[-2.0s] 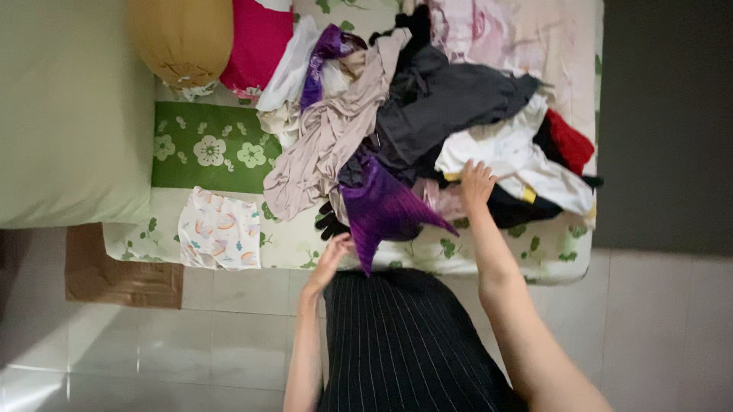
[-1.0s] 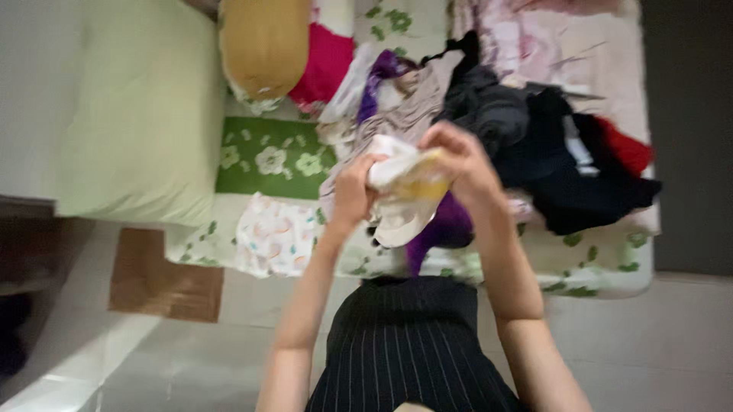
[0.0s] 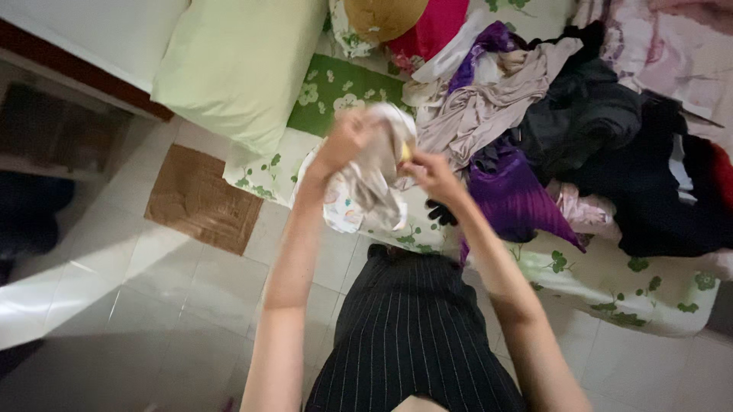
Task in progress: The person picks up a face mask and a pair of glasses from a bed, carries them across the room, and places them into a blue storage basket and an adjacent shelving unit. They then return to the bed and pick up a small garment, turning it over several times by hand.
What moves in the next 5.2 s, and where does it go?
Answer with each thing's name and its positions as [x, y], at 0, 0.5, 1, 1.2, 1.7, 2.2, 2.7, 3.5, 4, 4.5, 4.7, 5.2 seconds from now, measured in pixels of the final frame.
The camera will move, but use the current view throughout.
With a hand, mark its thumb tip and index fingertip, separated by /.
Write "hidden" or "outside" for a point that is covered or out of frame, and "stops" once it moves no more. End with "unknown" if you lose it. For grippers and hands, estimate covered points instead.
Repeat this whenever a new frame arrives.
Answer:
white printed child's shirt with yellow trim: [376, 160] [487, 149] [500, 142] [461, 162] [479, 164] [530, 151] [562, 202] [493, 192] [478, 180] [482, 190] [488, 195] [473, 178]
left hand: [375, 127]/[388, 115] [452, 240]/[451, 200] [469, 147]/[486, 134] [494, 128]/[498, 116] [509, 202]/[519, 188] [499, 166]/[493, 136] [510, 245]/[531, 246] [360, 117]/[361, 118] [417, 136]/[426, 139] [479, 175]/[478, 179] [483, 179]/[481, 178] [475, 163]/[482, 163]
right hand: [403, 166]/[398, 163] [530, 71]/[508, 69] [579, 69]/[589, 59] [517, 156]/[520, 151] [493, 141]/[494, 135] [542, 132]/[541, 127] [559, 193]/[557, 191] [628, 213]/[627, 213] [637, 176]/[634, 165] [547, 147]/[548, 141] [526, 164]/[523, 144] [587, 123]/[598, 131]

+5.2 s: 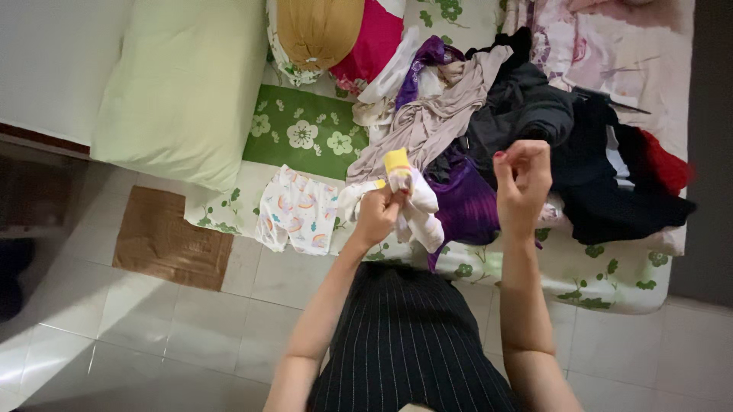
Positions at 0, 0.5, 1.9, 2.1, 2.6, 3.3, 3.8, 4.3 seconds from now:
white printed child's shirt with yellow trim: [410, 204] [458, 179] [412, 159] [417, 160] [468, 209] [392, 217] [440, 200] [414, 200]
left hand: [401, 195]/[408, 194] [378, 180]/[367, 167] [411, 181]/[403, 167] [404, 177]/[399, 168] [477, 277]/[469, 265] [359, 172]/[360, 163] [328, 171]/[336, 161] [408, 204]/[405, 184]
right hand: [485, 154]/[495, 161] [572, 143]/[566, 136] [402, 177]/[400, 171] [404, 163]/[402, 158] [441, 214]/[438, 209] [455, 203]/[452, 197] [538, 222]/[534, 215] [460, 191]/[460, 184]

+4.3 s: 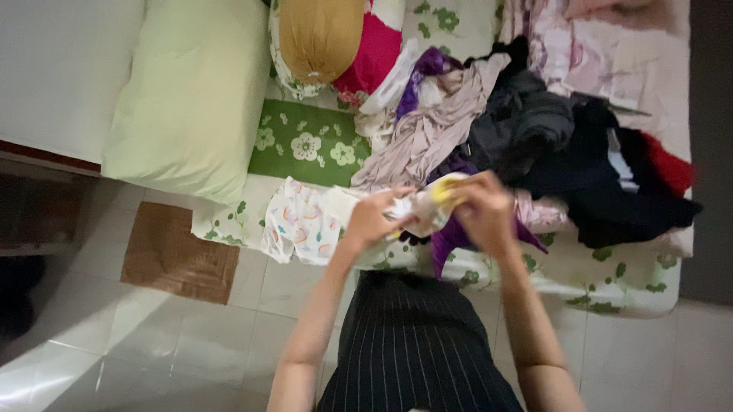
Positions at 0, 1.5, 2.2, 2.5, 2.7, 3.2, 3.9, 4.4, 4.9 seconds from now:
white printed child's shirt with yellow trim: [415, 209] [411, 213] [411, 201] [427, 203] [438, 204] [510, 204] [397, 238] [373, 258] [426, 206]
left hand: [409, 214]/[405, 194] [408, 209]/[404, 198] [378, 187]/[372, 182] [418, 223]/[397, 191] [411, 212]/[395, 189] [399, 185]/[407, 187] [422, 205]/[425, 198] [400, 214]/[392, 202] [390, 251]/[388, 230]
right hand: [460, 200]/[459, 193] [416, 223]/[426, 221] [445, 195]/[440, 197] [443, 165]/[428, 156] [474, 176]/[459, 157] [611, 174]/[602, 153] [423, 202]/[416, 191] [389, 227]/[386, 216] [491, 189]/[484, 192]

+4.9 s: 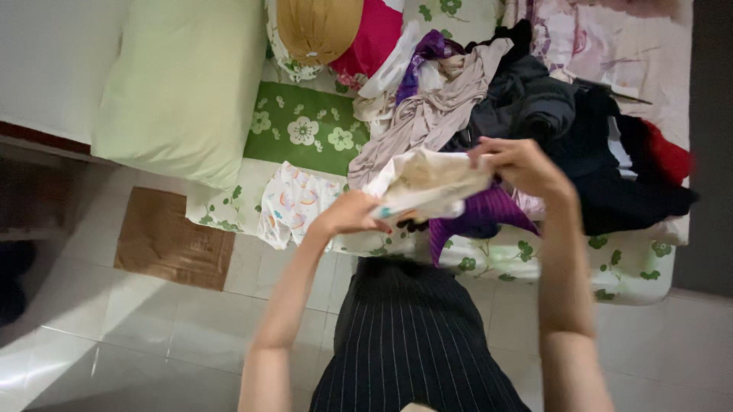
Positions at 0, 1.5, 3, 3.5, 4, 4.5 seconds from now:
white printed child's shirt with yellow trim: [426, 185] [465, 175] [357, 189] [405, 231] [454, 204] [455, 226]
left hand: [389, 231]/[387, 210] [358, 194]/[357, 203] [400, 189]/[401, 171] [386, 247]/[372, 233] [445, 254]/[434, 225] [447, 277]/[441, 263]
right hand: [493, 168]/[486, 170] [586, 117]/[582, 114] [419, 185]/[405, 141] [456, 210]/[447, 197] [478, 213]/[477, 199] [489, 181]/[463, 178]

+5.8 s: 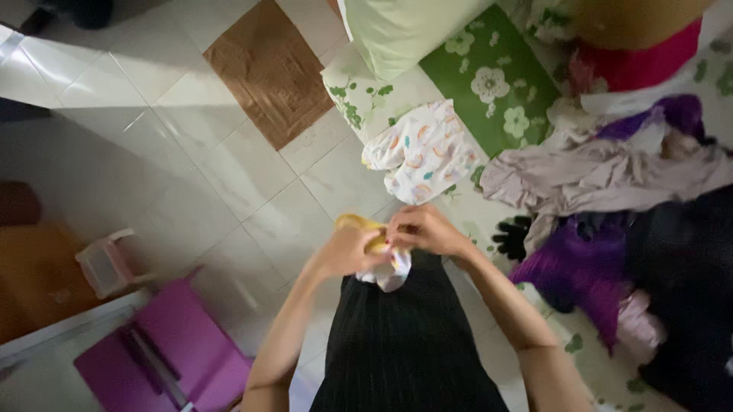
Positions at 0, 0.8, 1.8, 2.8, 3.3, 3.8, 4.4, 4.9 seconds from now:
white printed child's shirt with yellow trim: [378, 252] [326, 164] [212, 213] [105, 268] outside outside outside outside
white rainbow-print shorts: [421, 152] [421, 152] [350, 171] [168, 270] [32, 213] outside outside outside
left hand: [392, 257]/[388, 243] [312, 166]/[310, 173] [175, 207]/[200, 197] [80, 252]/[91, 258] outside outside outside outside
right hand: [394, 242]/[395, 236] [465, 142]/[475, 142] [352, 187]/[354, 185] [109, 240]/[116, 237] [40, 179]/[58, 179] outside outside outside

